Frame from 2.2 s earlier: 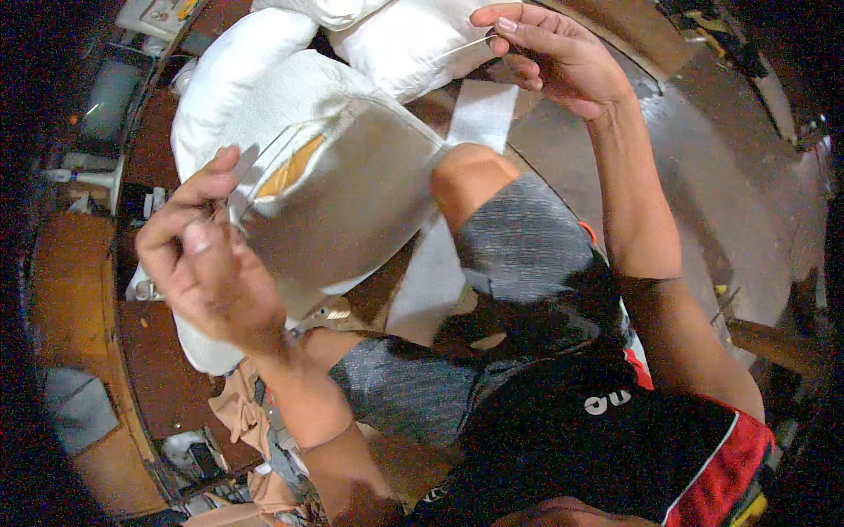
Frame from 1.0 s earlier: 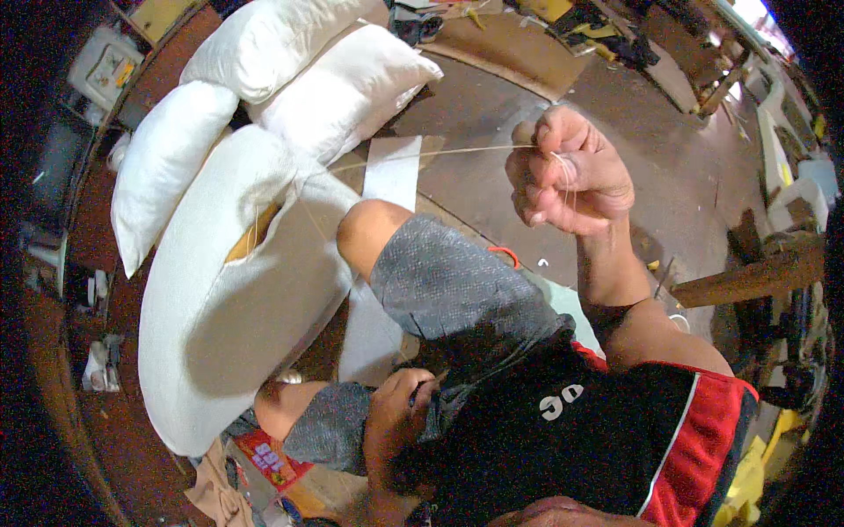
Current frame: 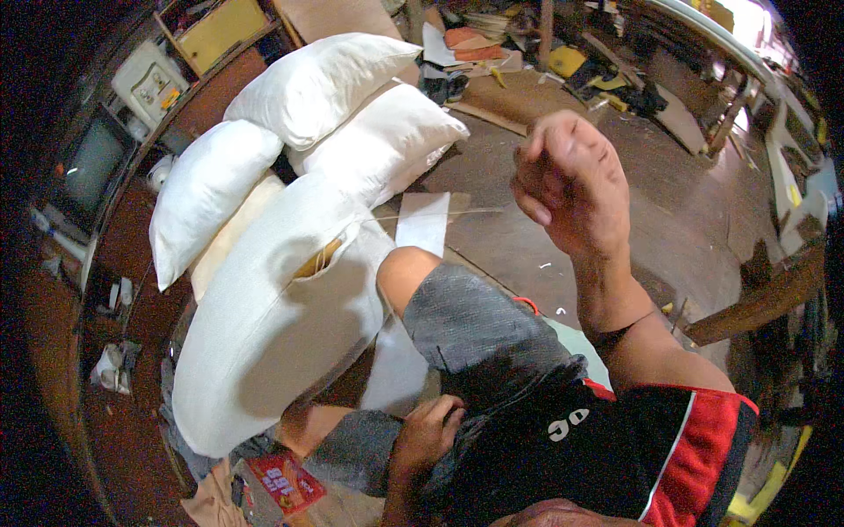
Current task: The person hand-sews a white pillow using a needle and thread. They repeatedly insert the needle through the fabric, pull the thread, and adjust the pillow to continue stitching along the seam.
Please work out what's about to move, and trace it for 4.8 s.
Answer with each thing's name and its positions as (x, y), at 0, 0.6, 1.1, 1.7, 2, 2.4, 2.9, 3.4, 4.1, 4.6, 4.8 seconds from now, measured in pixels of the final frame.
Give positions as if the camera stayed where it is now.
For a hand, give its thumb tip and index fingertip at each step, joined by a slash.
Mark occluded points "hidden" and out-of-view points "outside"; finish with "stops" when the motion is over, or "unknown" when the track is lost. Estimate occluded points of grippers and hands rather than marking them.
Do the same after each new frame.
sewing needle with cream thread: (525, 155) (390, 281) (368, 292) (376, 290) (361, 286) (372, 256) (378, 265) (378, 288) (375, 292) (383, 303) (364, 310)
left hand: (462, 411)/(459, 400) (394, 310)/(385, 284) (347, 298)/(351, 287) (367, 311)/(365, 299) (353, 292)/(359, 282) (385, 319)/(326, 271) (392, 323)/(358, 273) (369, 304)/(350, 290) (365, 299)/(366, 295) (340, 308)/(343, 299) (351, 316)/(348, 308)
right hand: (565, 135)/(532, 159) (397, 273)/(395, 290) (383, 287)/(377, 291) (385, 285)/(385, 282) (375, 298)/(366, 280) (382, 257)/(380, 251) (393, 271)/(385, 261) (391, 286)/(381, 291) (390, 297)/(379, 290) (397, 299)/(390, 295) (387, 314)/(381, 301)

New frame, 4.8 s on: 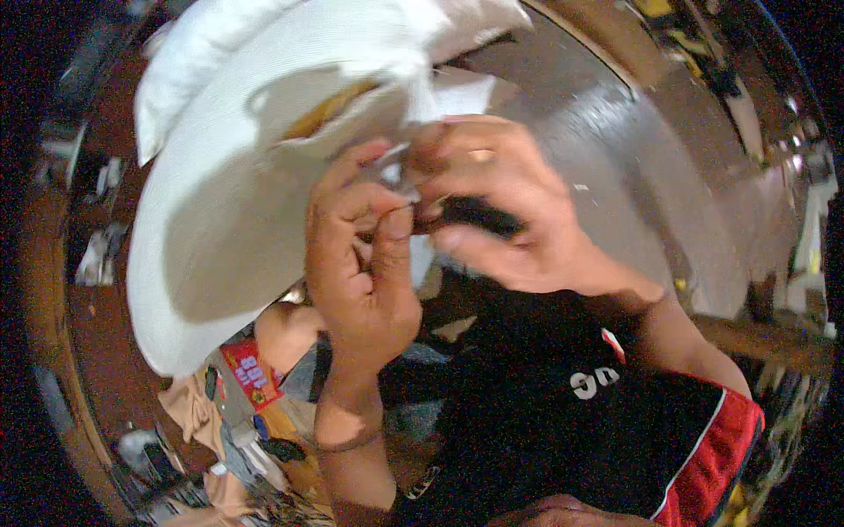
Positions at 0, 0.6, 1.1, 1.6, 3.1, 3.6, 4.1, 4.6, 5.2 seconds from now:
sewing needle with cream thread: (413, 198) (356, 216) (428, 193) (417, 185) (432, 198) (436, 192) (431, 194) (431, 210) (454, 277)
orange-handled scissors: hidden (525, 212) hidden hidden (529, 250) (520, 240) (526, 238) (565, 183) (574, 195)
left hand: (393, 205)/(387, 191) (336, 222)/(331, 212) (403, 212)/(397, 207) (393, 191)/(400, 190) (417, 197)/(424, 200) (434, 208)/(435, 206) (432, 209)/(432, 210) (416, 205)/(430, 212) (440, 281)/(437, 273)
right hand: (444, 209)/(441, 188) (499, 120)/(501, 123) (531, 222)/(538, 220) (532, 213)/(535, 209) (525, 311)/(528, 251) (511, 294)/(523, 228) (516, 288)/(532, 234) (557, 184)/(570, 182) (505, 140)/(505, 133)

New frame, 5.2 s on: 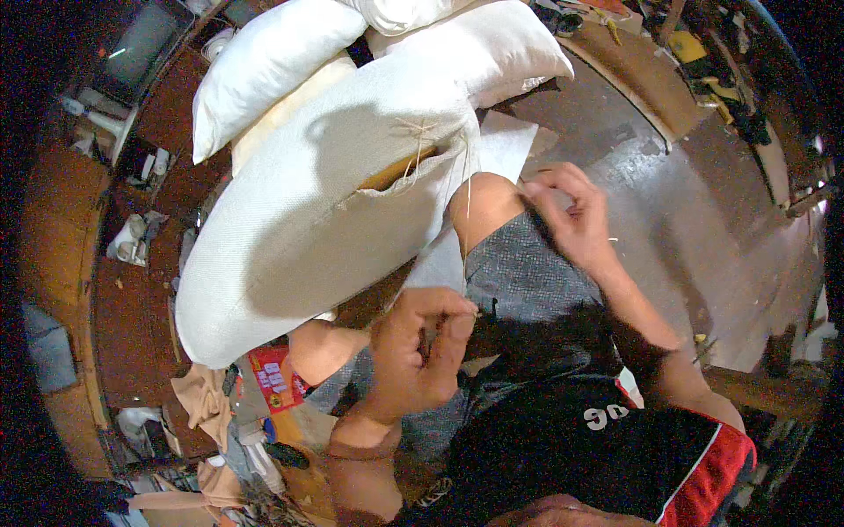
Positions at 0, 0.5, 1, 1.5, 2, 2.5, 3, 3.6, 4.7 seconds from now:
large off-white woven pillow: (327, 211) (327, 211) (327, 211) (327, 211) (327, 211) (327, 211) (327, 211) (327, 211) (318, 179)
sewing needle with cream thread: (475, 311) (557, 315) (647, 302) (650, 217) (604, 298) (528, 393) (525, 389) (580, 189) (380, 46)
orange-handled scissors: (602, 245) (610, 265) (610, 265) (610, 265) (610, 265) (610, 265) (610, 265) (610, 265) hidden
left hand: (462, 313)/(460, 305) (412, 344)/(403, 323) (425, 334)/(421, 317) (400, 306)/(396, 290) (439, 298)/(443, 277) (461, 266)/(431, 224) (430, 291)/(444, 271) (394, 303)/(405, 288) (315, 114)/(299, 74)
right hand: (537, 191)/(538, 184) (577, 314)/(548, 310) (637, 298)/(629, 297) (655, 227)/(656, 224) (744, 313)/(720, 339) (536, 408)/(523, 411) (533, 405)/(515, 406) (530, 206)/(513, 206) (396, 38)/(386, 38)

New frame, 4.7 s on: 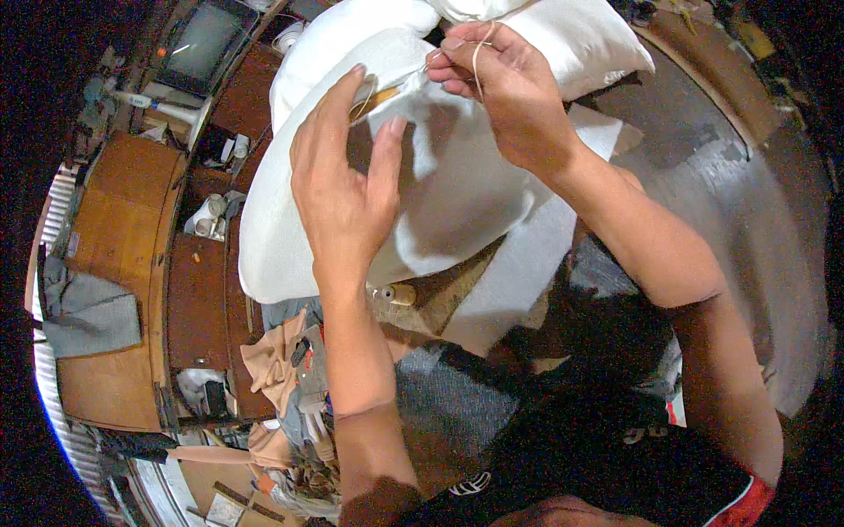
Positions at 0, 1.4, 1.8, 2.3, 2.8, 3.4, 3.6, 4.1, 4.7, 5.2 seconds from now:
large off-white woven pillow: (396, 178) (401, 158) (399, 157) (395, 155) (397, 155) (390, 156) (391, 158) (402, 151) stops
sewing needle with cream thread: (446, 50) (480, 56) (477, 54) (478, 53) (473, 54) (478, 55) (483, 55) (488, 58) (465, 65) (473, 60)
left hand: (385, 123)/(363, 84) (406, 96)/(377, 70) (404, 93)/(390, 69) (343, 62)/(342, 61) (315, 100)/(330, 83) (336, 88)/(332, 78) (317, 95)/(321, 88) (415, 77)/(404, 60) stops
right hand: (461, 42)/(452, 41) (459, 66)/(472, 37) (454, 70)/(473, 40) (459, 63)/(469, 34) (457, 67)/(463, 38) (462, 63)/(469, 34) (465, 65)/(472, 35) (480, 58)/(469, 37) (455, 62)/(450, 49) (447, 59)/(446, 37)

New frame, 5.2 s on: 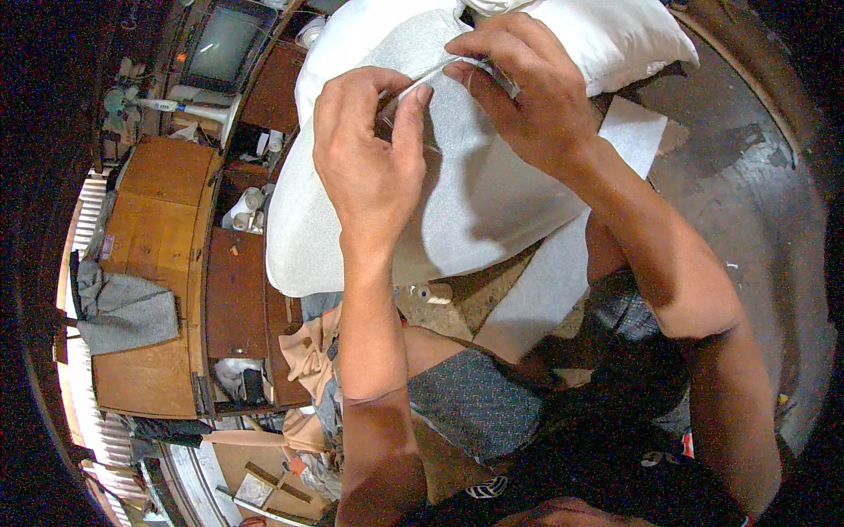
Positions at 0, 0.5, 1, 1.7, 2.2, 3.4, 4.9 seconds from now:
sewing needle with cream thread: (491, 71) (531, 53) (490, 68) (471, 74) (503, 50) (554, 52) (482, 61)
left hand: (422, 91)/(409, 85) (415, 78)/(409, 61) (421, 93)/(420, 76) (436, 86)/(420, 80) (429, 81)/(418, 67) (425, 85)/(413, 73) (425, 87)/(424, 73)
right hand: (459, 71)/(455, 45) (518, 52)/(516, 10) (467, 74)/(467, 48) (460, 74)/(465, 50) (503, 56)/(480, 35) (546, 50)/(533, 31) (486, 78)/(479, 56)

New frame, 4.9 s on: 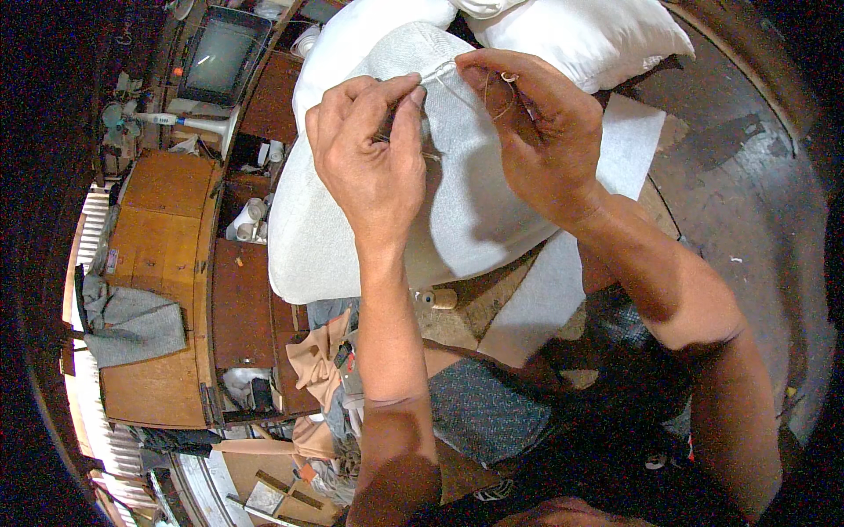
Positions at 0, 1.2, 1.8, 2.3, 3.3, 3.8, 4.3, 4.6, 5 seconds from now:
right hand: (475, 85)/(467, 64) (488, 71)/(463, 60) (498, 73)/(464, 53) (488, 54)/(467, 55) (489, 55)/(469, 52) (493, 67)/(473, 53) (485, 62)/(470, 53) (488, 69)/(471, 60) (499, 71)/(471, 54)

